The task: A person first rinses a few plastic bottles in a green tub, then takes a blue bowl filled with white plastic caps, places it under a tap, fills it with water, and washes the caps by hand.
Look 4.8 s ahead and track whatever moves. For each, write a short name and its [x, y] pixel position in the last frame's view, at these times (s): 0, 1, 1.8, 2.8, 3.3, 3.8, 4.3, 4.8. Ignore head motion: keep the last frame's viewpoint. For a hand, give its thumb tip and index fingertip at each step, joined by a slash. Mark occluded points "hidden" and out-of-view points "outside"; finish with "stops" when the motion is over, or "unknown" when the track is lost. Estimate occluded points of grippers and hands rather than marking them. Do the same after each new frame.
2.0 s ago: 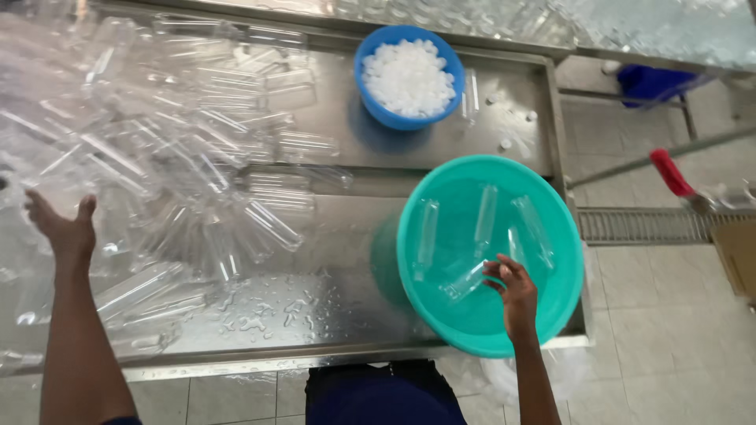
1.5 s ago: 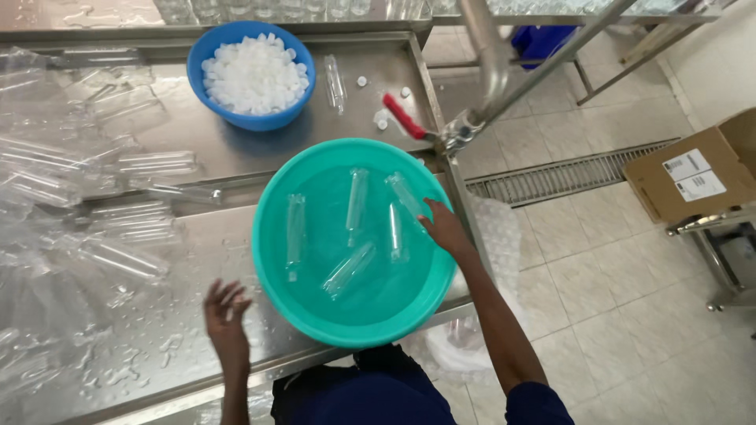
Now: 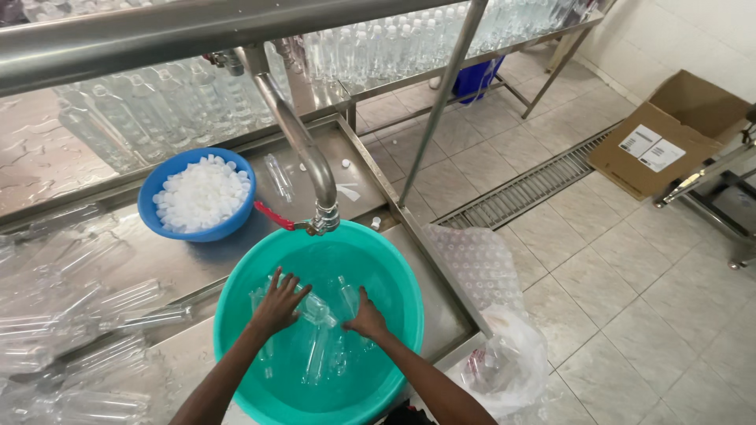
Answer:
bunch of clear plastic bottles: [325, 325] [334, 310] [325, 313] [303, 299] [314, 292] [294, 313] [300, 317] [308, 309]
left hand: [302, 318]/[317, 291] [356, 327]/[304, 321] [326, 268]/[293, 271] [347, 234]/[296, 260] [282, 248]/[295, 269] [287, 281]/[292, 296] [310, 321]/[277, 335] [349, 323]/[293, 351]
right hand: [334, 330]/[359, 283] [347, 340]/[369, 283] [317, 352]/[344, 345] [321, 313]/[324, 325] [325, 300]/[322, 307] [298, 323]/[284, 351] [287, 336]/[297, 342] [306, 311]/[270, 273]

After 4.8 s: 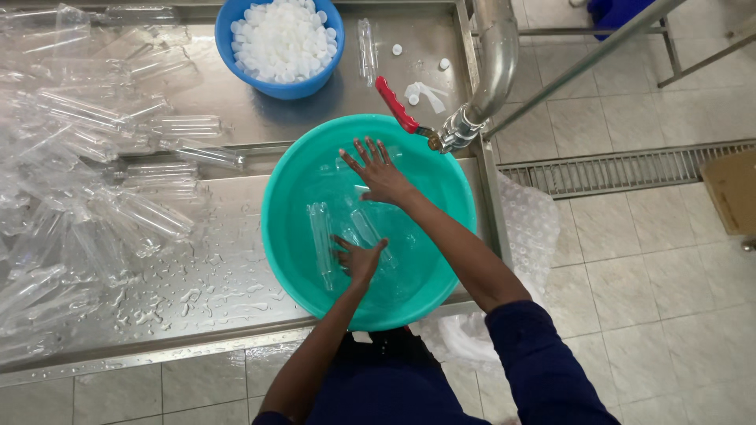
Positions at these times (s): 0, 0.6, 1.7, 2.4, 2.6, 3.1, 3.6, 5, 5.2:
bunch of clear plastic bottles: [360, 207] [360, 200] [358, 201] [360, 199] [358, 199] [360, 197] [367, 214] [381, 278] [390, 309]
left hand: [395, 236]/[332, 239] [374, 223]/[314, 228] [351, 225]/[304, 214] [366, 213]/[306, 200] [364, 213]/[303, 196] [363, 214]/[309, 194] [347, 214]/[353, 204] [371, 257]/[342, 253] [358, 274]/[377, 273]
right hand: [358, 208]/[337, 156] [357, 218]/[386, 167] [360, 221]/[393, 183] [354, 219]/[398, 184] [357, 223]/[395, 184] [358, 223]/[395, 184] [369, 214]/[389, 190] [395, 268]/[382, 267] [402, 285]/[383, 283]

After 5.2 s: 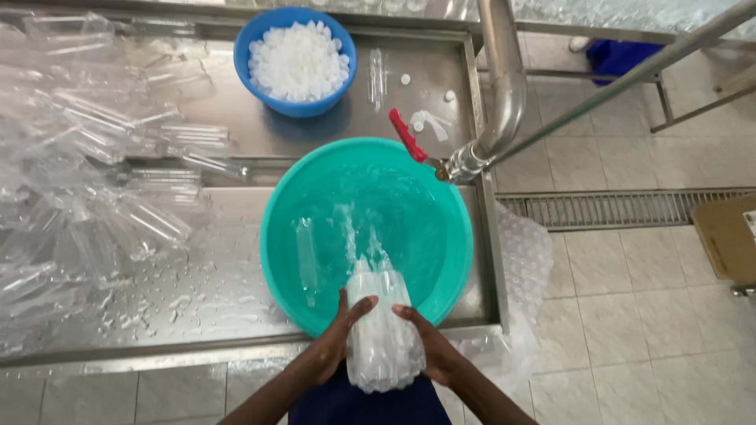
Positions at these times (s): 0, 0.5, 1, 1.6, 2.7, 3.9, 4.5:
bunch of clear plastic bottles: [383, 328] [382, 318] [368, 300] [369, 293] [377, 294] [395, 318] [377, 300]
left hand: [354, 291]/[372, 290] [373, 296]/[348, 283] [372, 306]/[360, 275] [362, 285]/[335, 273] [362, 302]/[334, 279] [378, 308]/[370, 290] [333, 298]/[344, 277]
right hand: [397, 305]/[378, 301] [396, 304]/[383, 307] [392, 311]/[374, 299] [387, 298]/[366, 293] [403, 301]/[389, 291] [420, 312]/[397, 312] [386, 298]/[372, 302]

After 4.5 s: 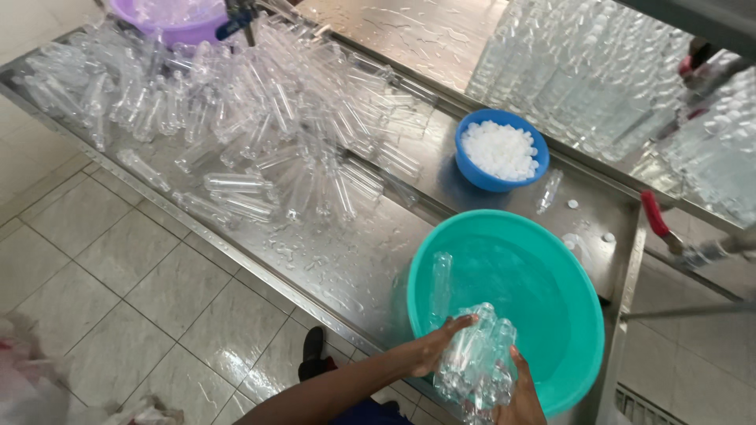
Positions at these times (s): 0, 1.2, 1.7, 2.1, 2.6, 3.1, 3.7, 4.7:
bunch of clear plastic bottles: [477, 360] [199, 163] [199, 163] hidden hidden hidden hidden hidden
single clear plastic bottle: [441, 287] [441, 287] [441, 287] [441, 287] [488, 284] [507, 303] [571, 303] [504, 301]
left hand: [474, 319]/[467, 319] [171, 138]/[137, 134] [185, 185]/[152, 190] [271, 216]/[232, 202] [425, 316]/[406, 280] [441, 314]/[427, 277] [479, 297]/[477, 271] [496, 329]/[489, 274]
right hand: [515, 349]/[486, 352] [199, 173]/[199, 125] [345, 257]/[348, 236] [459, 275]/[498, 267] [464, 293]/[497, 284] [488, 296]/[515, 314] [560, 305]/[578, 315] [473, 304]/[514, 292]

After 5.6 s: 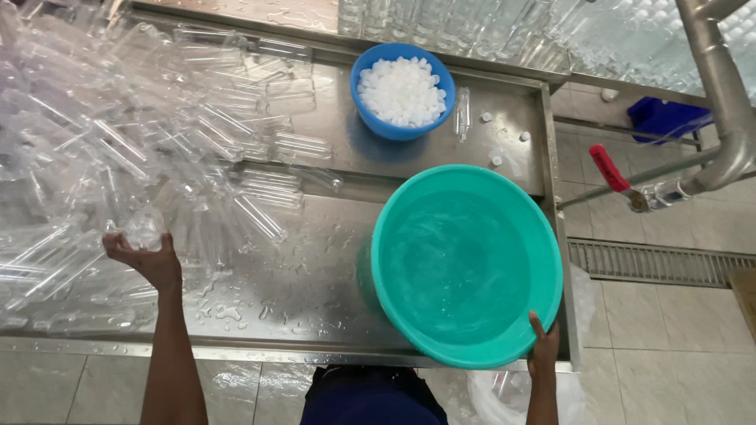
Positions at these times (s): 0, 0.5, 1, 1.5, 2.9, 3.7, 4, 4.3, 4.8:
green plastic tub: [465, 266] [456, 273] [441, 285] [398, 285] [327, 293] [320, 276] [343, 287] stops
blue bowl of white caps: [402, 91] [402, 91] [402, 91] [402, 91] [408, 114] [494, 258] [490, 260] stops
single clear plastic bottle: [144, 229] [178, 274] [178, 274] [178, 274] hidden hidden hidden hidden hidden
red tap lever: [610, 169] [610, 169] [610, 169] [610, 169] [610, 169] [610, 169] [610, 169] [612, 159] [588, 166]
left hand: [167, 232]/[111, 233] [373, 300]/[374, 300] [358, 298]/[358, 313] [313, 301]/[310, 320] [230, 271]/[223, 299] [238, 257]/[216, 265] [493, 254]/[484, 214] [668, 183]/[634, 153] [641, 166]/[604, 175]
right hand: [535, 319]/[544, 310] [521, 328]/[540, 316] [494, 358]/[521, 348] [462, 354]/[488, 349] [438, 144]/[437, 147] [515, 308]/[508, 302] [512, 310]/[504, 311] stops

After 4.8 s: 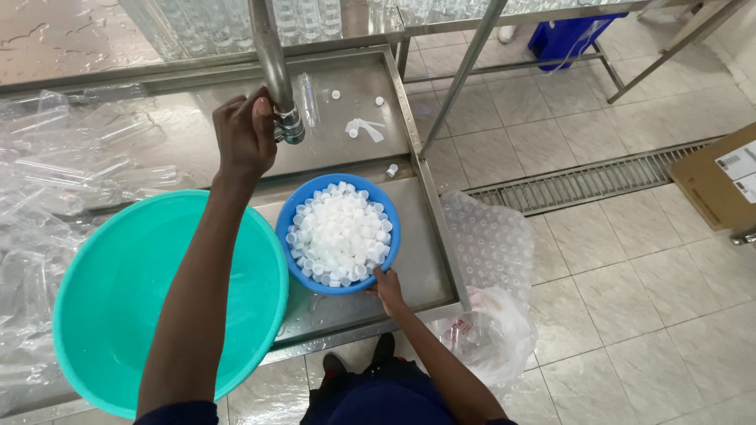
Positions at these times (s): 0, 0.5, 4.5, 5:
blue bowl of white caps: [338, 234] [336, 236] [308, 265] [308, 265]
left hand: [264, 107]/[277, 124] [264, 104]/[278, 126] [297, 124]/[306, 119] [279, 136]/[291, 121]
right hand: [370, 269]/[372, 275] [371, 271]/[368, 271] outside [314, 329]/[340, 327]

